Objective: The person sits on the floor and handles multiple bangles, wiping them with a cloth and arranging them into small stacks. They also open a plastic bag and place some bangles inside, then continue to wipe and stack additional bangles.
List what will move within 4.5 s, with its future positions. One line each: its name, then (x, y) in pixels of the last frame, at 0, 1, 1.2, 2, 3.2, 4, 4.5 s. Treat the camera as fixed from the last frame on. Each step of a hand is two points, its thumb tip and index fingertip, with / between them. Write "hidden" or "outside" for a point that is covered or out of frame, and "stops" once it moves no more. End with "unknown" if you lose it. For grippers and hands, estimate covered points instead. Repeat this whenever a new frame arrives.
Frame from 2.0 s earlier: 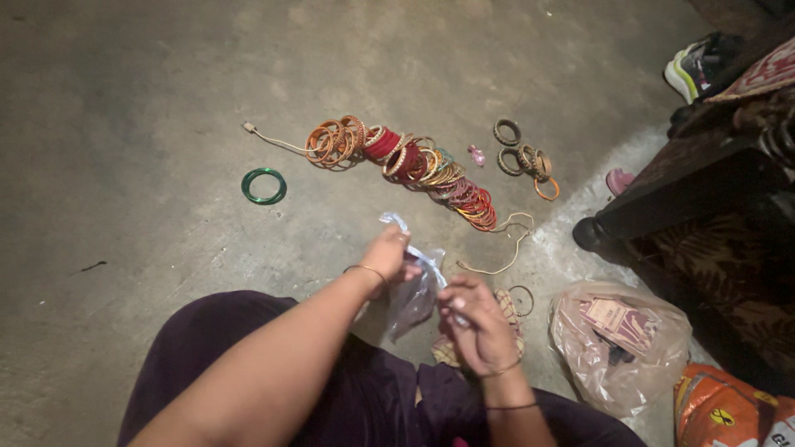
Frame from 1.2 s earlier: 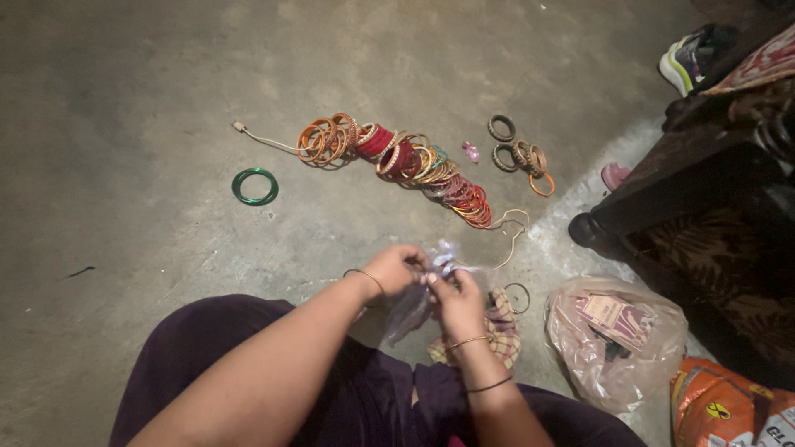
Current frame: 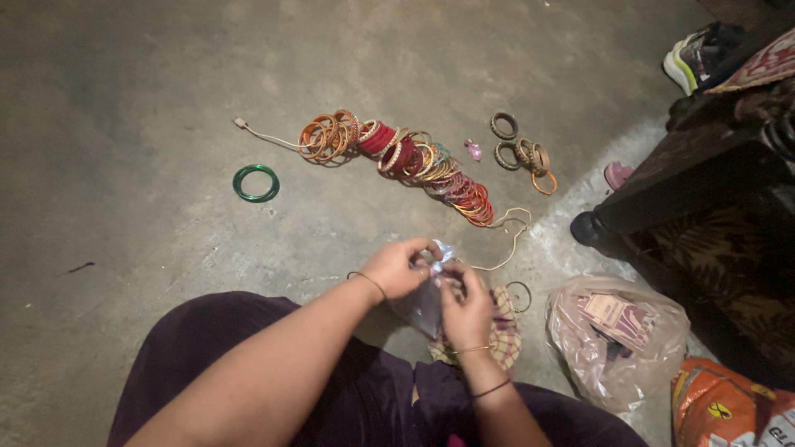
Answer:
left hand: (429, 272)/(437, 256) (427, 267)/(425, 260) (425, 268)/(420, 261) (431, 271)/(425, 259) (423, 268)/(412, 267) (426, 277)/(423, 270) (419, 275)/(418, 272)
right hand: (444, 282)/(449, 270) (440, 281)/(442, 275) (437, 279)/(448, 254) (434, 281)/(439, 249) (425, 287)/(430, 242) (427, 287)/(442, 262) (501, 280)/(503, 261)

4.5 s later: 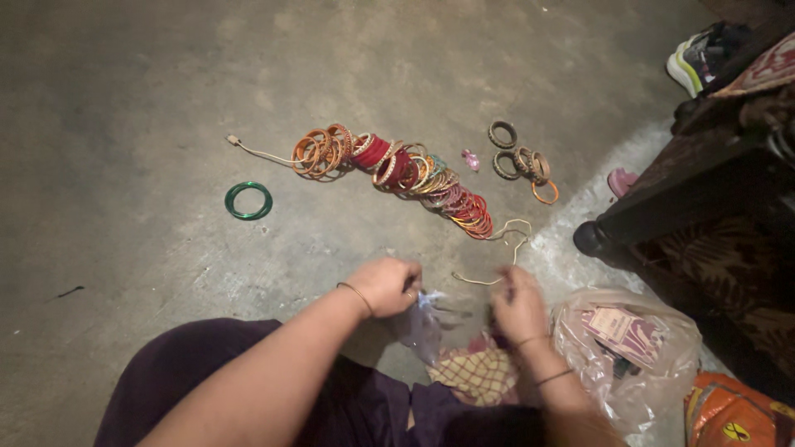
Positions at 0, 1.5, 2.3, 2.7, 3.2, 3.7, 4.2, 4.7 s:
small clear plastic bag: (421, 325) (424, 312) (415, 307) (424, 319) (420, 281) (419, 287) (423, 296) (429, 287)
left hand: (411, 291)/(410, 287) (411, 278)/(407, 274) (419, 297)/(432, 269) (424, 282)/(429, 262) (421, 268)/(422, 249) (416, 270)/(421, 253) (422, 279)/(431, 263) (413, 267)/(430, 258)
right hand: (499, 292)/(501, 272) (467, 225)/(466, 218) (428, 300)/(421, 275) (427, 299)/(432, 275) (428, 284)/(434, 276) (434, 289)/(438, 283) (429, 302)/(431, 300) (480, 273)/(465, 268)

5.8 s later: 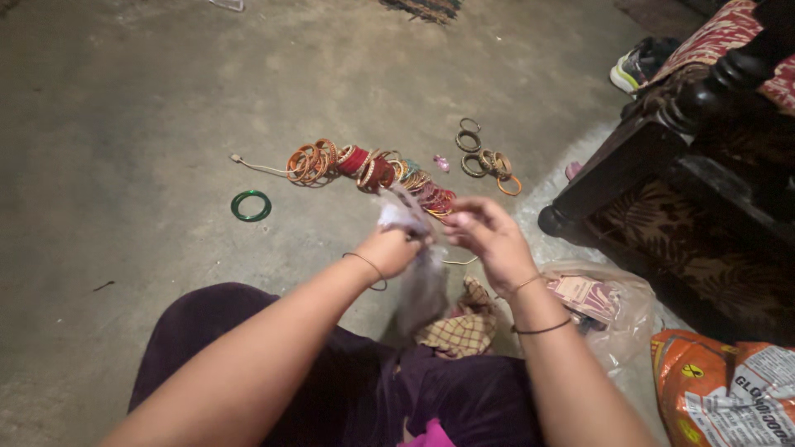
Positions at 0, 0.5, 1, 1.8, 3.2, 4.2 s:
small clear plastic bag: (419, 267) (375, 234) (368, 221) (396, 259) (401, 271) (397, 261)
checkered cloth: (461, 325) (472, 252) (483, 299) (461, 314) stops
left hand: (423, 241)/(430, 233) (394, 201)/(399, 199) (391, 196)/(398, 194) (414, 238)/(412, 229) (399, 251)/(408, 231) (375, 224)/(386, 221)
right hand: (461, 232)/(455, 221) (482, 242)/(487, 237) (449, 335)/(452, 319) (378, 339)/(384, 340) (415, 259)/(417, 257) (469, 261)/(462, 249)

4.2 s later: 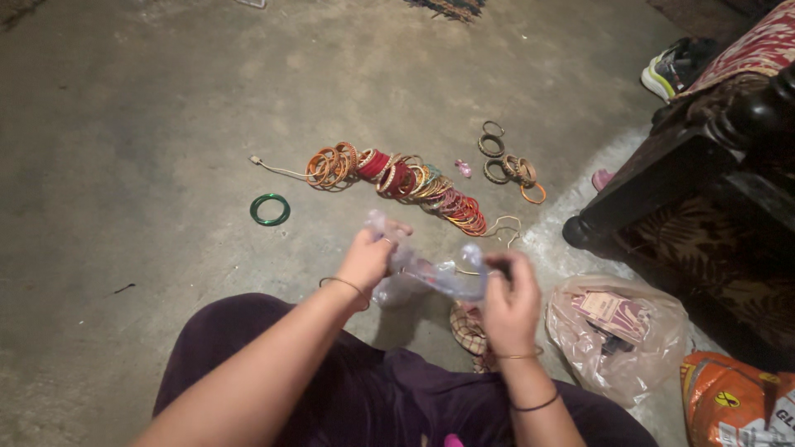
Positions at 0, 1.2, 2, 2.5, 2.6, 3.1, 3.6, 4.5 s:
small clear plastic bag: (419, 276) (423, 278) (404, 289) (403, 286) (403, 288) (408, 292) (395, 289) (423, 301)
short stack of red bangles: hidden hidden (425, 273) (424, 278) (420, 278) (423, 283) (417, 280) (440, 284)
left hand: (396, 236)/(408, 233) (403, 278)/(400, 242) (378, 245)/(384, 234) (378, 260)/(387, 251) (375, 257)/(381, 247) (382, 290)/(383, 287) (374, 278)/(370, 272) (422, 284)/(425, 278)
right hand: (494, 279)/(487, 266) (415, 293)/(407, 280) (446, 331)/(433, 324) (432, 301)/(439, 282) (434, 294)/(443, 283) (428, 295)/(438, 287) (402, 291)/(419, 278) (424, 287)/(422, 279)

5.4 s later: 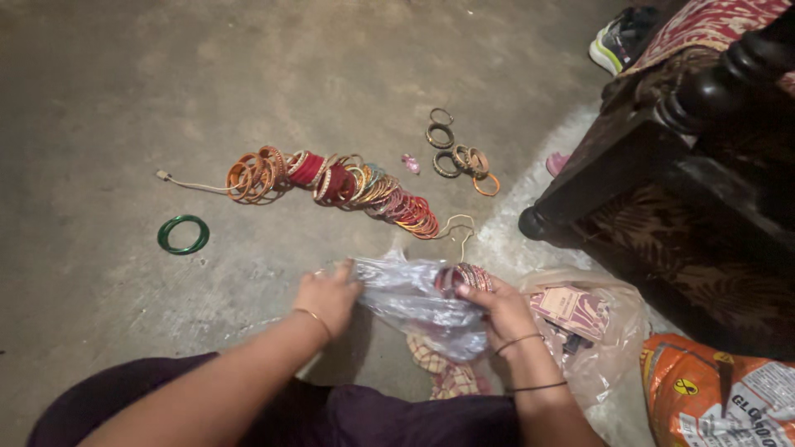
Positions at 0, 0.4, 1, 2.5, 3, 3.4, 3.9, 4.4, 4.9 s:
small clear plastic bag: (412, 298) (423, 277) (421, 242) (432, 262) (432, 262) (433, 248) (451, 252) stops
checkered cloth: (445, 368) (445, 368) (445, 368) (445, 368) (445, 368) (445, 368) (413, 354) (436, 358) (408, 360)
short stack of red bangles: (465, 281) (474, 260) (491, 252) (322, 280) (326, 276) (328, 266) stops
thin dark silver bangle: hidden hidden hidden hidden hidden hidden hidden (354, 264) (386, 312)
left hand: (345, 298)/(357, 287) (448, 319)/(469, 295) (431, 288)/(449, 267) (324, 291)/(320, 276) (324, 298)/(328, 275) (321, 281)/(326, 252) (330, 281)/(339, 278) (346, 271)/(347, 268) (367, 300)/(371, 302)
right hand: (461, 291)/(457, 279) (469, 268)/(470, 257) (491, 268)/(491, 257) (334, 296)/(321, 291) (334, 302)/(329, 283) (406, 303)/(394, 278) (416, 320)/(426, 296) (440, 315)/(431, 307) (411, 306)/(411, 299)

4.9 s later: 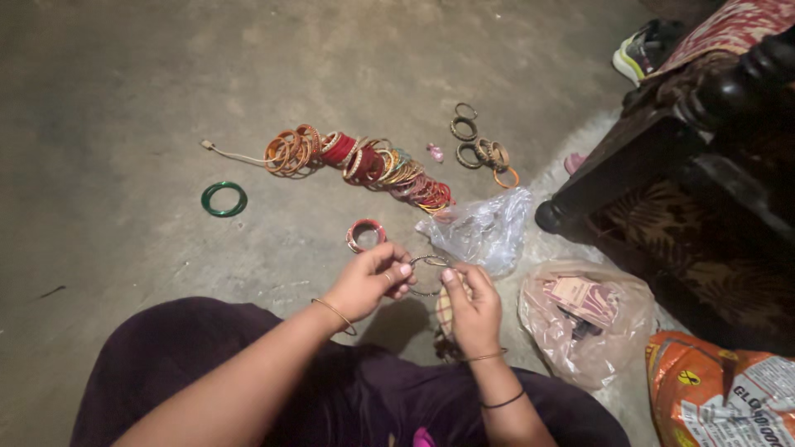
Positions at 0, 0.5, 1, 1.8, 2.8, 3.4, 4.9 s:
checkered cloth: (448, 317) (460, 299) (432, 302) (431, 314) (416, 327) (413, 332) (412, 321)
thin dark silver bangle: (427, 274) (423, 265) (427, 265) (433, 273) (291, 237) stops
left hand: (407, 266)/(409, 269) (403, 263)/(404, 265) (415, 280)/(416, 281) (418, 292)/(419, 286) (288, 251)/(287, 255) (356, 255)/(364, 251) (396, 288)/(396, 284)
right hand: (448, 273)/(447, 268) (457, 269)/(465, 246) (441, 271)/(440, 251) (441, 275)/(438, 253) (426, 282)/(413, 285) (424, 283)/(413, 284) (420, 285)/(414, 260)

